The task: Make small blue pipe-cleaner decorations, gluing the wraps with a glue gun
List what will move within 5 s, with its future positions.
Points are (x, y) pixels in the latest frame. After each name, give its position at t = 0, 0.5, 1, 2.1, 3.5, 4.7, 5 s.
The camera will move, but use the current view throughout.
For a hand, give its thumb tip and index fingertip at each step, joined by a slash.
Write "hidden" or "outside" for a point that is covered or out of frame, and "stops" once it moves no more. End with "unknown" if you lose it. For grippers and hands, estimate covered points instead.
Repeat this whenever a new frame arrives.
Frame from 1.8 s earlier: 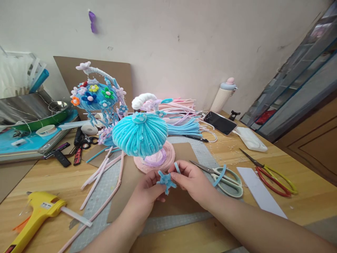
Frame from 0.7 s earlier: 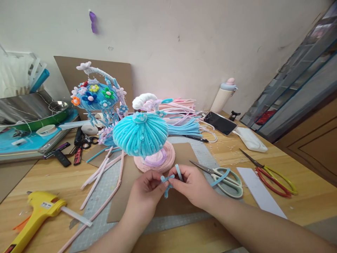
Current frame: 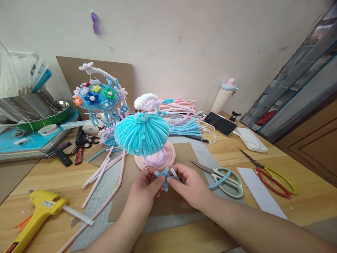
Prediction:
right hand: (167, 177)/(166, 176) (164, 180)/(169, 180) (166, 175)/(165, 172) (171, 174)/(169, 175) (168, 177)/(167, 176) (174, 180)/(166, 179) (171, 183)/(166, 184)

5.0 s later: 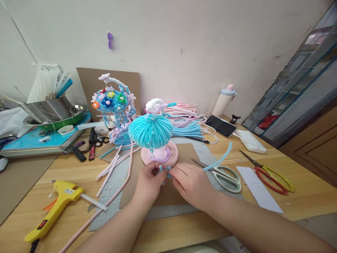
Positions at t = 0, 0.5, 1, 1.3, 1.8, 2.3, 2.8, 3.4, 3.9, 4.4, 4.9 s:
small blue pipe-cleaner star: (165, 172) (165, 174) (164, 172) (165, 171) (165, 171) (165, 173) (164, 172) (166, 176) (167, 178) (168, 180) (167, 175)
left hand: (169, 169)/(164, 172) (168, 176)/(169, 178) (168, 172)/(169, 171) (169, 170)/(168, 170) (169, 171)/(167, 170) (171, 174)/(168, 172) (167, 177)/(169, 174) (170, 181)/(173, 179) (172, 183)/(172, 184) (176, 182)/(177, 181) (174, 176)/(171, 175)

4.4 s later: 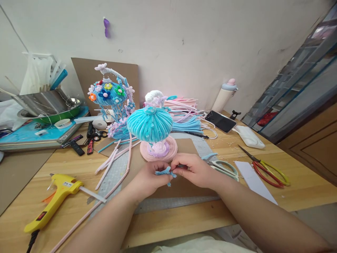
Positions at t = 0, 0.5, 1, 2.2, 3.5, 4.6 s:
small blue pipe-cleaner star: (167, 173) (166, 169) (166, 169) (167, 164) (163, 167) (165, 174)
left hand: (175, 176)/(176, 175) (173, 170)/(170, 168) (171, 167)/(166, 162) (174, 165)/(168, 163) (164, 157)/(161, 161) (170, 165)/(166, 167)
right hand: (174, 170)/(172, 172) (174, 170)/(172, 170) (171, 169)/(166, 166) (172, 163)/(173, 166) (165, 170)/(168, 174) (174, 171)/(173, 175)

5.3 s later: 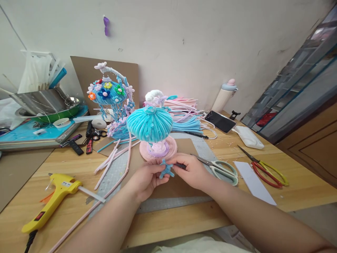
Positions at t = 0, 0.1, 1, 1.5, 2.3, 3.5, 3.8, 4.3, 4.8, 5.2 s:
left hand: (167, 166)/(169, 163) (168, 165)/(168, 164) (168, 169)/(167, 168) (174, 168)/(166, 166) (169, 163)/(166, 163) (170, 171)/(165, 171) (174, 170)/(168, 171) (168, 162)/(166, 162) (169, 160)/(162, 160) (169, 166)/(165, 164)
right hand: (175, 167)/(165, 165) (172, 168)/(165, 166) (172, 172)/(171, 174) (171, 167)/(171, 166) (175, 166)/(172, 168) (175, 175)/(173, 174) (173, 170)/(174, 175) (169, 167)/(168, 167) (170, 166)/(169, 172) (172, 171)/(170, 175)

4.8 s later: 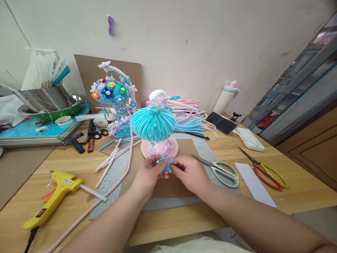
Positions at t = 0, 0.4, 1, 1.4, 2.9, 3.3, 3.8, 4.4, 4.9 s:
small blue pipe-cleaner star: (166, 165) (164, 165) (166, 165) (169, 166) (169, 184) (166, 174) (168, 173) (166, 169) (165, 167)
left hand: (170, 159)/(163, 160) (170, 166)/(166, 164) (171, 161)/(166, 161) (174, 165)/(170, 162) (175, 184)/(174, 184) (170, 170)/(167, 170) (173, 168)/(170, 170) (171, 163)/(168, 163) (169, 164)/(164, 163)
right hand: (172, 165)/(171, 171) (173, 170)/(171, 175) (171, 166)/(171, 167) (174, 165)/(170, 167) (172, 193)/(178, 190) (175, 177)/(173, 178) (174, 168)/(176, 174) (171, 166)/(170, 167) (174, 170)/(172, 174)

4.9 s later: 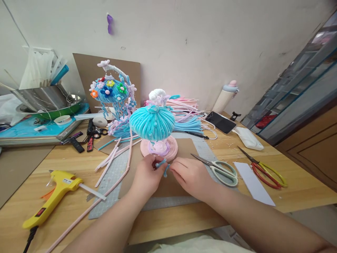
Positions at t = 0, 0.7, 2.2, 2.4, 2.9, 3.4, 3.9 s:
small blue pipe-cleaner star: (164, 167) (171, 174) (169, 177) (167, 173) (165, 170) (167, 166) (168, 172)
left hand: (169, 164)/(164, 162) (178, 171)/(169, 168) (173, 173)/(172, 176) (169, 171)/(169, 174) (168, 162)/(167, 165) (170, 159)/(162, 161) (175, 168)/(171, 167)
right hand: (174, 169)/(172, 173) (172, 167)/(176, 171) (174, 178)/(175, 178) (171, 177)/(174, 177) (175, 169)/(171, 175) (170, 167)/(171, 162) (172, 169)/(174, 172)

